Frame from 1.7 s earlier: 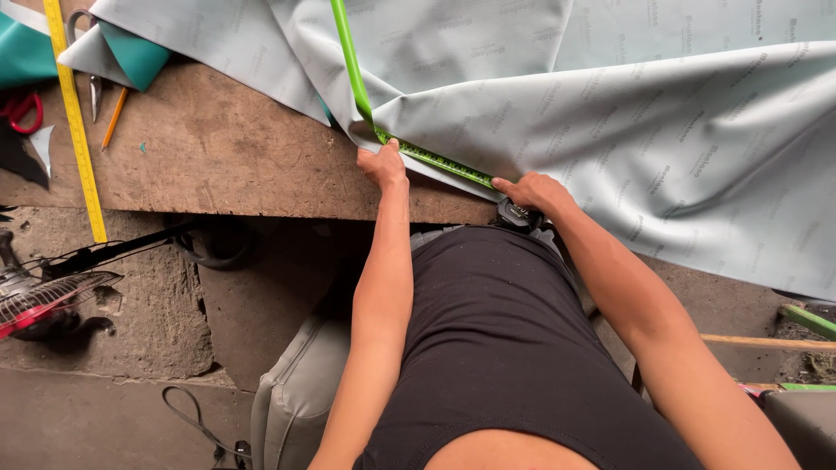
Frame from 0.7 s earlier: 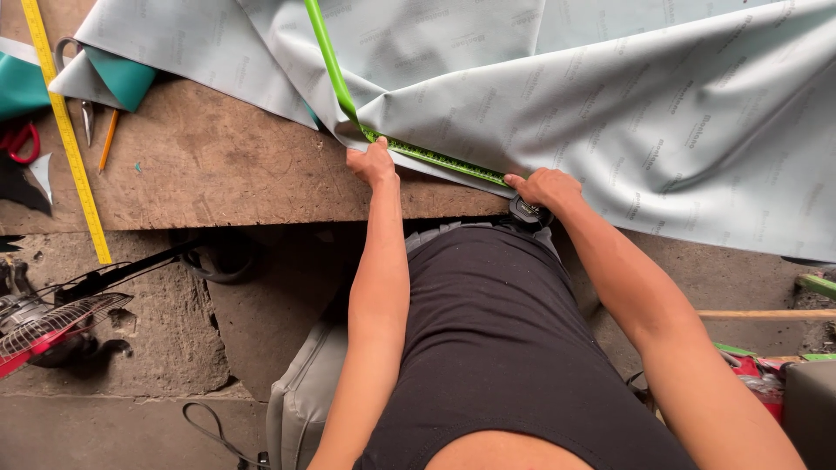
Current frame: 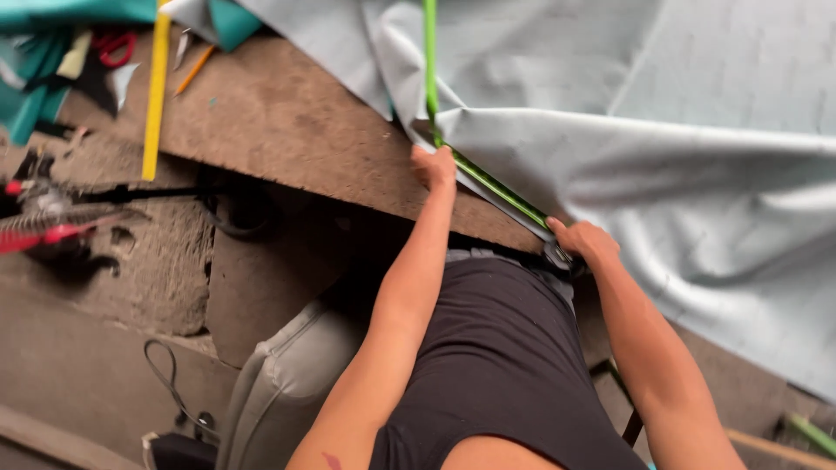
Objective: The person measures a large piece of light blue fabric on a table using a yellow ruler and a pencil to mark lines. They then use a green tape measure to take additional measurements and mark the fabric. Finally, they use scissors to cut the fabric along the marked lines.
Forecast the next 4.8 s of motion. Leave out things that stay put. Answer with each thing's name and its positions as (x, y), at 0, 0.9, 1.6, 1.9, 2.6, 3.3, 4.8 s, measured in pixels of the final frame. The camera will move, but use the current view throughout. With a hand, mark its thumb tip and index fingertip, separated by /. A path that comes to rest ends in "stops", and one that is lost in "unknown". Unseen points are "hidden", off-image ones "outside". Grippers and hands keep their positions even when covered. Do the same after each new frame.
green tape measure: (560, 256) (563, 255) (553, 258) (552, 256) (547, 254) stops
orange pencil: (195, 70) (195, 70) (195, 70) (205, 60) (282, 135) (494, 202) (504, 193)
large light blue fabric: (614, 131) (554, 83) outside outside (565, 111) (577, 139) (578, 143)
left hand: (441, 148)/(426, 145) (417, 158)/(414, 161) (206, 75)/(169, 59) (202, 76)/(196, 72) (304, 145)/(315, 149) (516, 209)/(525, 205) (524, 204)/(528, 204)
right hand: (546, 216)/(581, 238) (540, 215)/(586, 238) (541, 215)/(574, 239) (545, 213)/(577, 240) (545, 213)/(570, 239) stops

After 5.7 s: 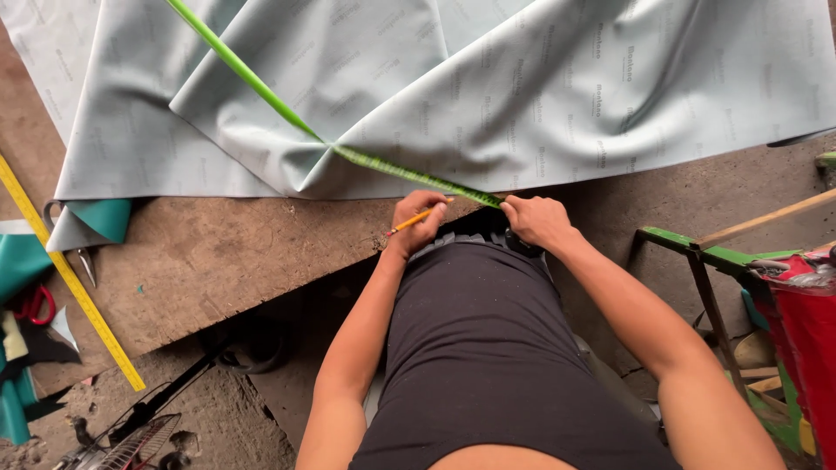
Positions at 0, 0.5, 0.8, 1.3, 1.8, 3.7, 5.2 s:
green tape measure: (522, 240) (546, 269) (551, 279) (550, 277) (553, 275) (538, 191) (487, 214)
orange pencil: (417, 218) (426, 186) (427, 189) (427, 190) (428, 188) (461, 145) (394, 155)
left hand: (444, 205)/(447, 200) (444, 183)/(447, 179) (444, 185)/(448, 180) (446, 187)/(451, 184) (446, 188)/(451, 187) (476, 150)/(491, 157) (403, 157)/(416, 161)
right hand: (502, 205)/(514, 214) (532, 232)/(531, 247) (540, 243)/(540, 259) (533, 246)/(538, 259) (533, 247)/(540, 260) (529, 198)/(524, 192) (474, 203)/(468, 206)

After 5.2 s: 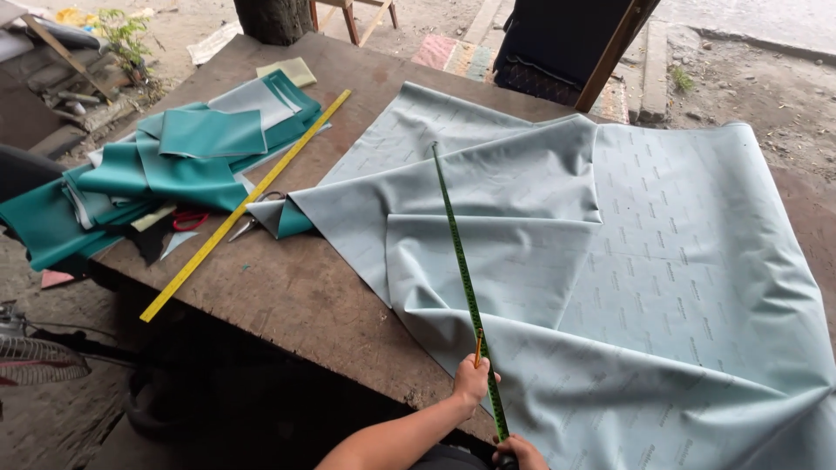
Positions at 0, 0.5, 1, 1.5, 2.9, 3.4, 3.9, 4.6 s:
green tape measure: (506, 457) (503, 454) (494, 447) (473, 469) outside (243, 396) (196, 246) (197, 232)
orange pencil: (478, 350) (484, 368) (471, 365) (459, 372) (394, 460) (216, 370) (187, 223) (175, 220)
left hand: (483, 356)/(488, 367) (492, 374)/(492, 386) (480, 369)/(478, 380) (466, 388)/(463, 394) outside (248, 381)/(237, 383) (200, 235)/(188, 238) (270, 240)/(265, 214)
right hand: (500, 440)/(492, 440) (495, 431)/(488, 429) (486, 431)/(480, 430) (467, 449)/(463, 457) outside unknown

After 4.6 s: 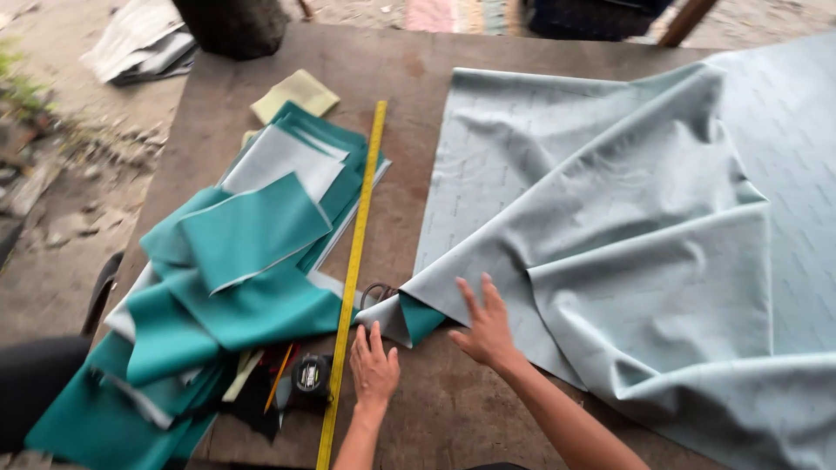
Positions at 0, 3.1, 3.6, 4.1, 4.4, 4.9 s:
dark-handled metal scissors: (376, 300) hidden (525, 372) (516, 334) (511, 275) (464, 271)
large light blue fabric: (653, 248) (653, 248) (610, 320) (627, 302) (646, 312) (634, 313)
right hand: (450, 335)/(458, 280) outside outside outside outside outside

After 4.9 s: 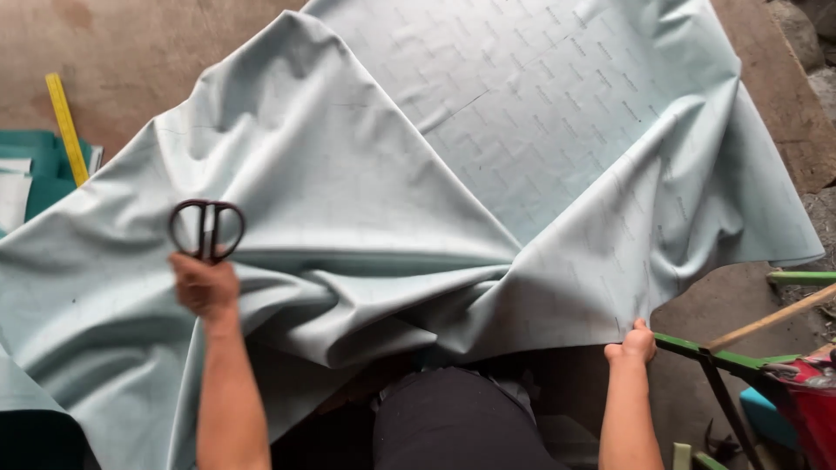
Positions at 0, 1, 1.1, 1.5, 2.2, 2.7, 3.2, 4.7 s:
dark-handled metal scissors: (206, 242) outside outside (343, 428) (282, 203) (214, 91) (250, 96) (486, 405)
large light blue fabric: (431, 196) (507, 233) (515, 237) (511, 229) (416, 162) (372, 162) (370, 145) (448, 247)
left hand: (213, 250)/(187, 261) outside outside (346, 455)/(335, 448) (283, 205)/(261, 203) (208, 110)/(196, 90) (232, 109)/(226, 99) (488, 425)/(469, 396)
right hand: (638, 318)/(638, 320) (682, 328)/(679, 329) (685, 331)/(680, 332) (699, 249)/(706, 245) (457, 79)/(463, 56) (399, 21)/(418, 0) (414, 29)/(428, 4) (530, 332)/(522, 338)

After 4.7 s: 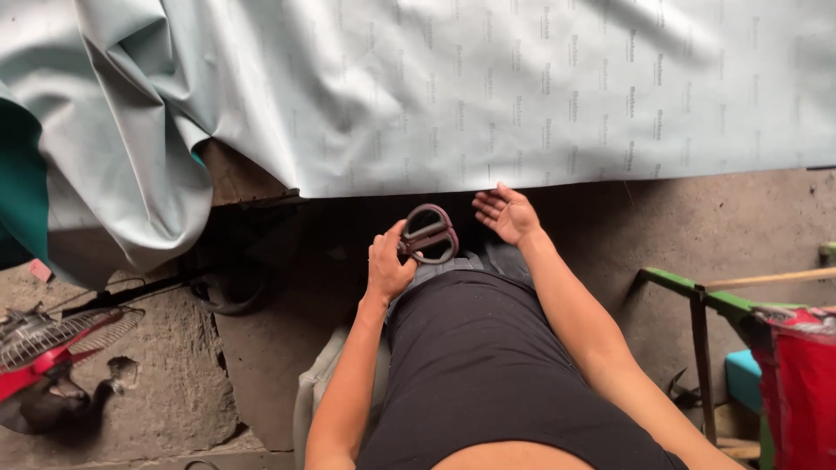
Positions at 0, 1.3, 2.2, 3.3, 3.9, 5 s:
dark-handled metal scissors: (423, 236) (479, 256) (495, 235) (497, 228) stops
large light blue fabric: (444, 91) (444, 91) (458, 145) stops
left hand: (421, 256)/(407, 221) (512, 278)/(493, 274) (520, 264)/(506, 250) (519, 255)/(509, 242) stops
right hand: (497, 183)/(488, 191) (500, 182)/(501, 187) (493, 190)/(501, 192) (499, 191)/(502, 193) (505, 186)/(506, 192) (506, 189)/(510, 196)

